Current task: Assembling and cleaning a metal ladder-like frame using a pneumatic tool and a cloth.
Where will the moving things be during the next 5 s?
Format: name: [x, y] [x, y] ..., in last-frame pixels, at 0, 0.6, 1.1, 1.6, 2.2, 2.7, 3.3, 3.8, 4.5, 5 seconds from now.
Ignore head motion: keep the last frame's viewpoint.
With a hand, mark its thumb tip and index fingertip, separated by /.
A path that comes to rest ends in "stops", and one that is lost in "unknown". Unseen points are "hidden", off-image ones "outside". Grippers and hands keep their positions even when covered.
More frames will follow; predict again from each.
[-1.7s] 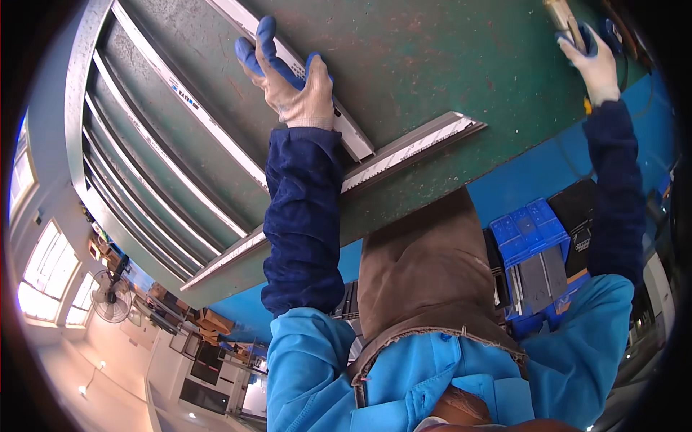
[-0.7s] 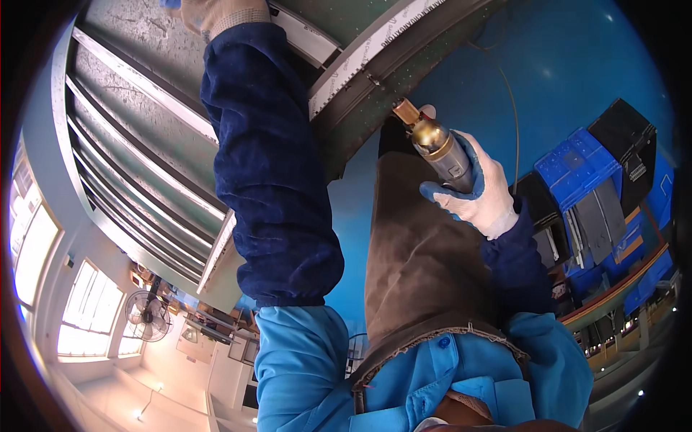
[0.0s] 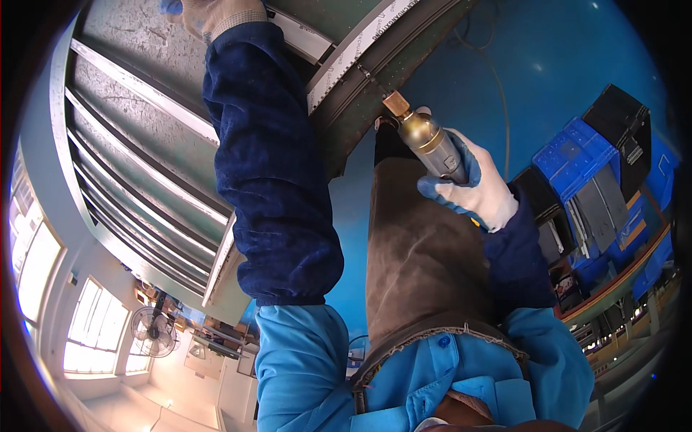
gold and silver pneumatic screwdriver: [430, 145] [388, 142] [384, 142] [426, 167] [430, 164] [428, 162] [383, 207] [380, 215] [382, 211] [380, 205]
left hand: outside outside [182, 11]/[169, 5] outside outside outside [197, 93]/[150, 86] [202, 93]/[169, 82] [201, 89]/[167, 76] [203, 85]/[172, 69]
right hand: [427, 186]/[434, 128] [388, 192]/[410, 138] [386, 191]/[413, 146] [414, 210]/[436, 155] [418, 203]/[438, 148] [415, 202]/[434, 150] [376, 249]/[386, 193] [363, 245]/[385, 197] [364, 241]/[386, 194] [368, 234]/[383, 193]

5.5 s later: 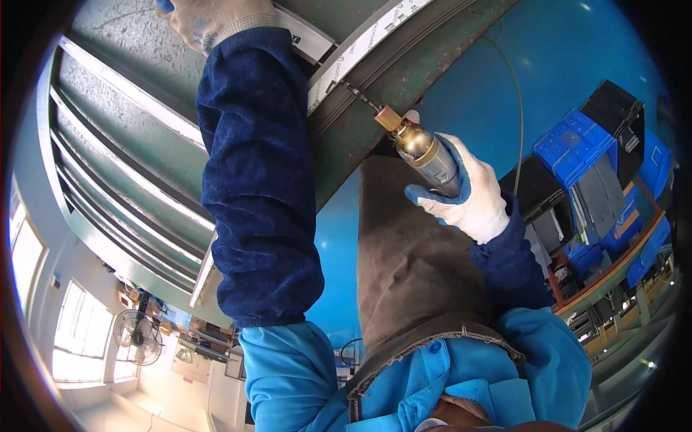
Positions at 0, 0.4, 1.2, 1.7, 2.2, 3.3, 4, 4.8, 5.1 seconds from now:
gold and silver pneumatic screwdriver: [424, 152] [425, 152] [378, 201] [358, 215] [367, 212] [364, 205] [356, 210] [354, 214] [387, 213]
left hand: outside outside [167, 77]/[129, 66] [176, 84]/[142, 58] [178, 83]/[146, 55] [174, 81]/[142, 56] [178, 75]/[151, 47] [179, 74]/[153, 50] [199, 59]/[176, 32]
right hand: [411, 195]/[430, 139] [412, 190]/[428, 140] [377, 245]/[383, 182] [342, 254]/[360, 200] [343, 247]/[369, 197] [353, 235]/[368, 188] [351, 243]/[363, 196] [348, 250]/[363, 198] [368, 247]/[387, 197]

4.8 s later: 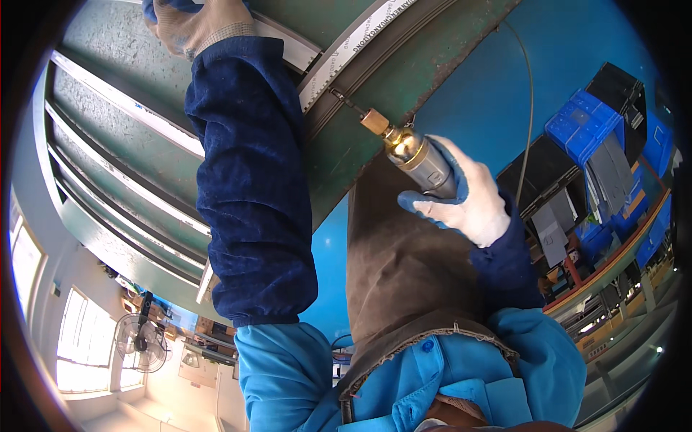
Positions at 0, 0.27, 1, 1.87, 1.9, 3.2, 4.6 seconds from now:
gold and silver pneumatic screwdriver: [416, 158] [457, 153] [433, 190] [403, 194] [400, 196] [392, 205] [388, 202]
left hand: outside outside [174, 69]/[139, 59] [189, 64]/[155, 51] [187, 67]/[153, 54] [182, 73]/[149, 62] [183, 62]/[149, 55]
right hand: [412, 201]/[424, 140] [439, 193]/[452, 137] [424, 231]/[435, 168] [395, 237]/[402, 179] [394, 238]/[399, 181] [384, 246]/[391, 186] [378, 243]/[387, 192]

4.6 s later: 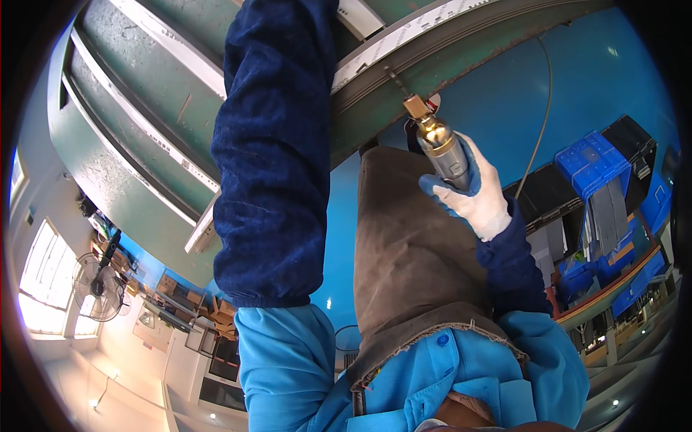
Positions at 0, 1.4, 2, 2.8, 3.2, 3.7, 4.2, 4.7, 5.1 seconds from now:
gold and silver pneumatic screwdriver: [442, 148] [368, 184] [369, 184] [366, 196] [362, 195] [359, 189] [322, 225] [313, 227] [320, 229]
left hand: outside [210, 26]/[184, 7] [212, 25]/[186, 7] [213, 25]/[187, 7] [214, 23]/[188, 5] [210, 25]/[185, 7] [178, 82]/[138, 64] [172, 104]/[144, 91] [177, 105]/[151, 89]
right hand: [425, 189]/[439, 141] [349, 222]/[369, 171] [348, 221]/[373, 171] [350, 231]/[366, 180] [352, 230]/[363, 182] [351, 224]/[363, 175] [308, 256]/[326, 208] [301, 258]/[315, 215] [309, 258]/[319, 221]

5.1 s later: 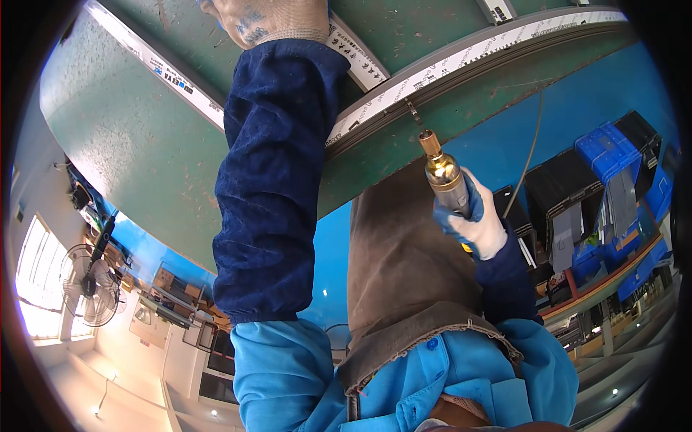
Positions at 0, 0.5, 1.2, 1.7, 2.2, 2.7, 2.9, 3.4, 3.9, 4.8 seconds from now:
gold and silver pneumatic screwdriver: [447, 181] [446, 173] [431, 182] [430, 176] [410, 206] [370, 207] [377, 220] [377, 214] [374, 210] [385, 159]
left hand: outside outside outside outside outside [207, 55]/[171, 29] [207, 61]/[177, 31] [207, 60]/[180, 29] [209, 56]/[191, 24] [229, 79]/[197, 45]
right hand: [437, 219]/[436, 174] [424, 202]/[448, 157] [422, 219]/[428, 168] [413, 209]/[434, 159] [398, 239]/[413, 186] [352, 243]/[376, 196] [359, 250]/[381, 204] [355, 243]/[381, 199] [352, 239]/[376, 197] [353, 213]/[406, 128]

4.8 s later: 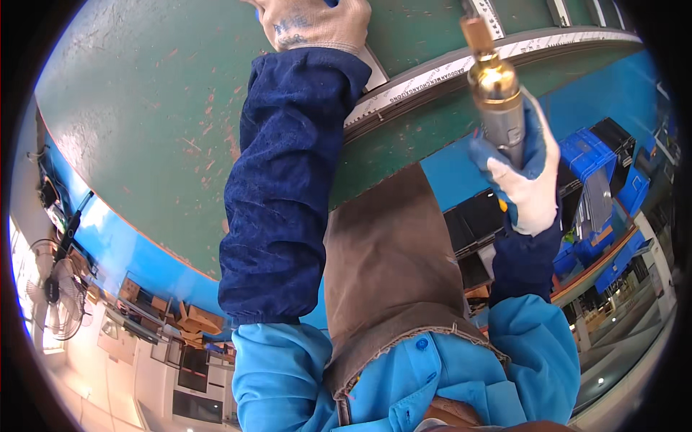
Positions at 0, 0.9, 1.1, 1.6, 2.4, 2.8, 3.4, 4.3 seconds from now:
gold and silver pneumatic screwdriver: [498, 103] [499, 193] [479, 190] [424, 178] [418, 175] [431, 187] [450, 194] [508, 183]
left hand: outside [468, 234]/[475, 215] [450, 227]/[465, 227] outside outside outside outside [473, 224]/[471, 222]
right hand: [478, 148]/[500, 84] [540, 212]/[458, 180] [521, 214]/[445, 189] [415, 220]/[428, 162] [405, 213]/[422, 156] [419, 226]/[439, 166] [440, 234]/[457, 175] [560, 213]/[465, 168]

